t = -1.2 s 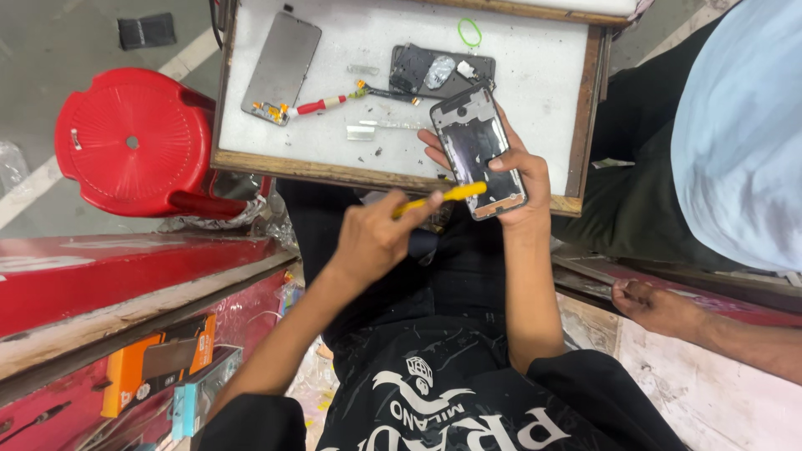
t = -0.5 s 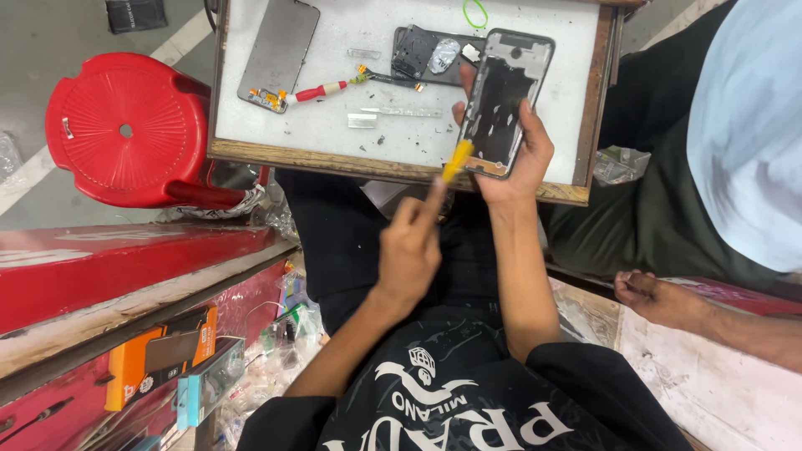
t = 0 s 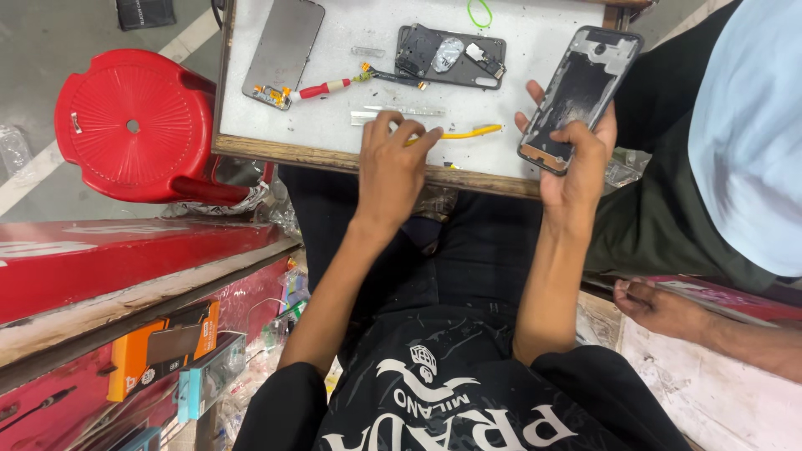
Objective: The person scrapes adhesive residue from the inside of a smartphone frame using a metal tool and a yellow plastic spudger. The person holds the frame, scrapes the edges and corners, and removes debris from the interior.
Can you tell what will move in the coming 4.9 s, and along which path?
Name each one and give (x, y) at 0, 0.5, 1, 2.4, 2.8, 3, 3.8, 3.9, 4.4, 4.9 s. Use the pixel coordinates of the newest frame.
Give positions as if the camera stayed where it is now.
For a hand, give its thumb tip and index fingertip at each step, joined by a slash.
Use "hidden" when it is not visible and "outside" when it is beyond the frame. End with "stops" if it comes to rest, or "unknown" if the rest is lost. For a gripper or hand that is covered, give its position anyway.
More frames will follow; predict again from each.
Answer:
smartphone frame: (579, 100) (534, 139) (500, 154) (493, 171) (491, 169) (494, 166) (489, 158) (493, 155) (549, 132) (536, 143)
yellow plastic brush tool: (449, 135) (382, 149) stops
small metal scraper blade: (362, 118) (370, 121) hidden hidden hidden hidden (439, 165) (428, 169) (345, 116) (340, 108)
left hand: (418, 150)/(437, 124) (360, 124)/(356, 109) (490, 141)/(486, 120) (484, 133)/(483, 115) (483, 129)/(479, 111) (479, 126)/(473, 107) (459, 148)/(450, 129) (449, 152)/(441, 134) (341, 121)/(341, 107) (347, 120)/(346, 98)
right hand: (558, 133)/(578, 72) (555, 122)/(571, 106) (512, 147)/(507, 115) (503, 160)/(504, 119) (499, 161)/(502, 120) (497, 161)/(501, 117) (511, 157)/(521, 113) (522, 153)/(537, 108) (599, 119)/(609, 86) (535, 119)/(548, 105)

